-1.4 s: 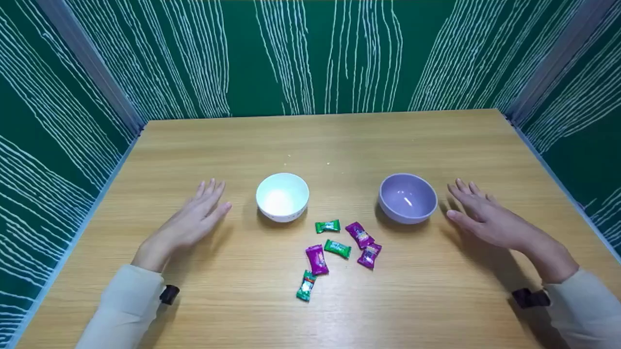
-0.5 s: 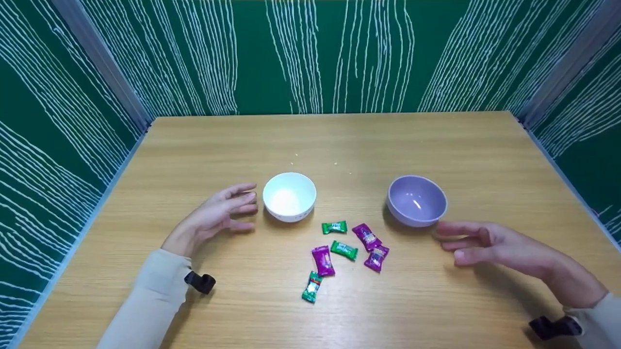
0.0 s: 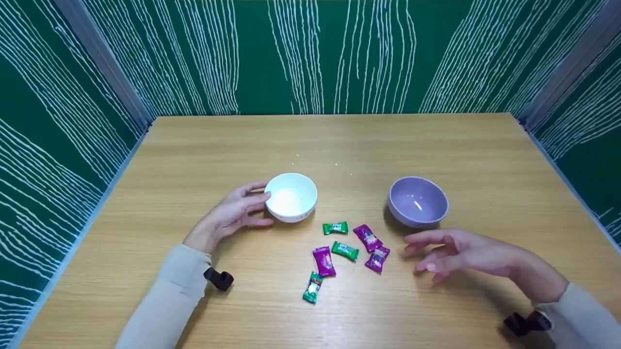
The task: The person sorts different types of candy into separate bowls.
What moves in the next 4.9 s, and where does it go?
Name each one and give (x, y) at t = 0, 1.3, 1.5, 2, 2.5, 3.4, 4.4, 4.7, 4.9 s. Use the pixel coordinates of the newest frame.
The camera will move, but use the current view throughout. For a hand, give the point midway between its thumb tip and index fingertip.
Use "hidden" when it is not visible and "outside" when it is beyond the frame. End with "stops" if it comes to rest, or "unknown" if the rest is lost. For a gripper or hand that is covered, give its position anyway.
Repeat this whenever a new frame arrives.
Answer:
purple wrapped candy: (377, 259) (376, 258) (376, 258) (375, 260) (373, 263) (370, 259) (354, 246) (343, 230) (331, 220)
right hand: (430, 251) (386, 250) (386, 254) (387, 257) (387, 258) (385, 258) (366, 242) (354, 222) (344, 214)

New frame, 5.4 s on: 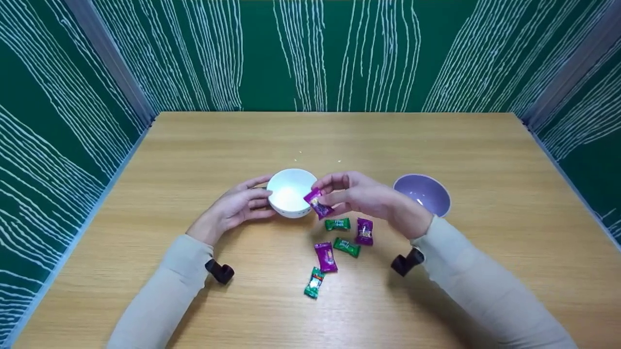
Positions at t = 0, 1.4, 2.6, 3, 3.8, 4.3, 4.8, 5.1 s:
purple wrapped candy: (318, 204) (288, 198) stops
purple wrapped candy: (365, 232) (365, 232) (365, 232) (362, 233) (360, 233) (360, 232) (356, 228) (350, 218)
right hand: (328, 194) (315, 178) (364, 213) (368, 222) (365, 229) (365, 229) (362, 221) (357, 211)

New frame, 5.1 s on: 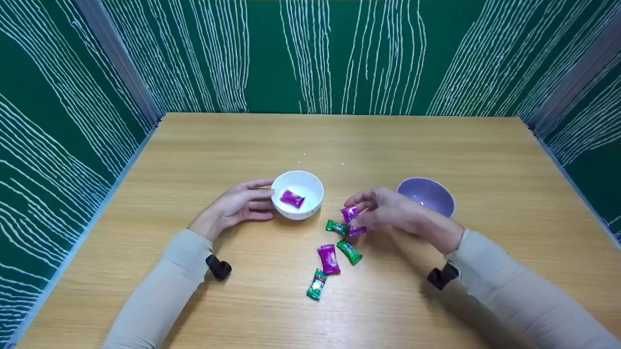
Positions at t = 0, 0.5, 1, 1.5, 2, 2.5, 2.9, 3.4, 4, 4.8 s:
purple wrapped candy: (353, 221) (336, 208) (317, 196) (302, 189) (298, 188) (301, 197) stops
right hand: (360, 214) (342, 204) (325, 189) (310, 179) (309, 177) (309, 176) (318, 180) (339, 219) (336, 238) (332, 255)

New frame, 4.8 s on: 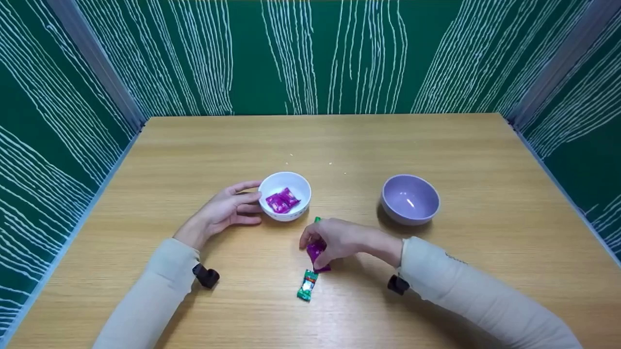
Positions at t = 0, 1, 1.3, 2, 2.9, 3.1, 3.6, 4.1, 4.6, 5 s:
purple wrapped candy: (318, 256) (315, 251) (311, 242) (303, 200) (290, 192) (290, 191) (285, 192) (282, 201) stops
left hand: (274, 187) (274, 187) (276, 187) (276, 187) (276, 187) (276, 187) (276, 188) (275, 187) (274, 181) (299, 188)
right hand: (321, 255) (320, 248) (315, 238) (306, 193) (302, 182) (302, 180) (300, 178) (301, 178) (325, 173) (373, 164)

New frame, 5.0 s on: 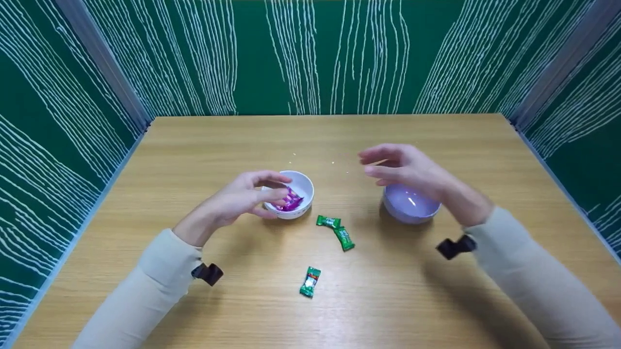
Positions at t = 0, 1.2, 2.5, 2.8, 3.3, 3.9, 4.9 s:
green wrapped candy: (329, 222) (329, 222) (342, 231) (346, 232) (353, 225) (367, 212) (407, 189)
left hand: (302, 186) (356, 202) (359, 236) (364, 237) (371, 228) (387, 211) (424, 182)
right hand: (375, 162) (436, 175) (436, 174) (435, 173) (434, 177) stops

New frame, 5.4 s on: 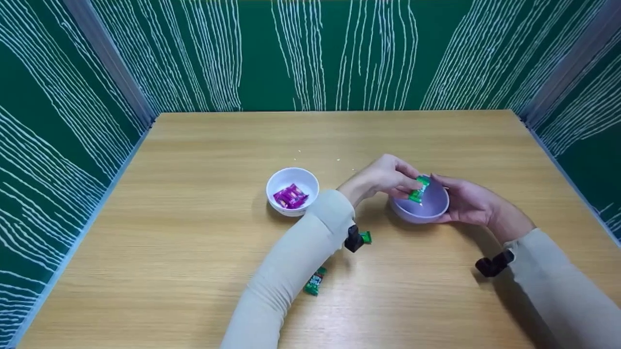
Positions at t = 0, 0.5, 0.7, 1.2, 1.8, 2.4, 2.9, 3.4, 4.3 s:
green wrapped candy: (419, 189) (414, 204) stops
green wrapped candy: (365, 238) (365, 238) (365, 238) (365, 238) (365, 238) (357, 233) (360, 234) (360, 234) (389, 229)
left hand: (434, 182) (436, 182) (434, 181) (412, 190) (386, 221) (379, 235) (379, 237) (378, 237) (410, 231)

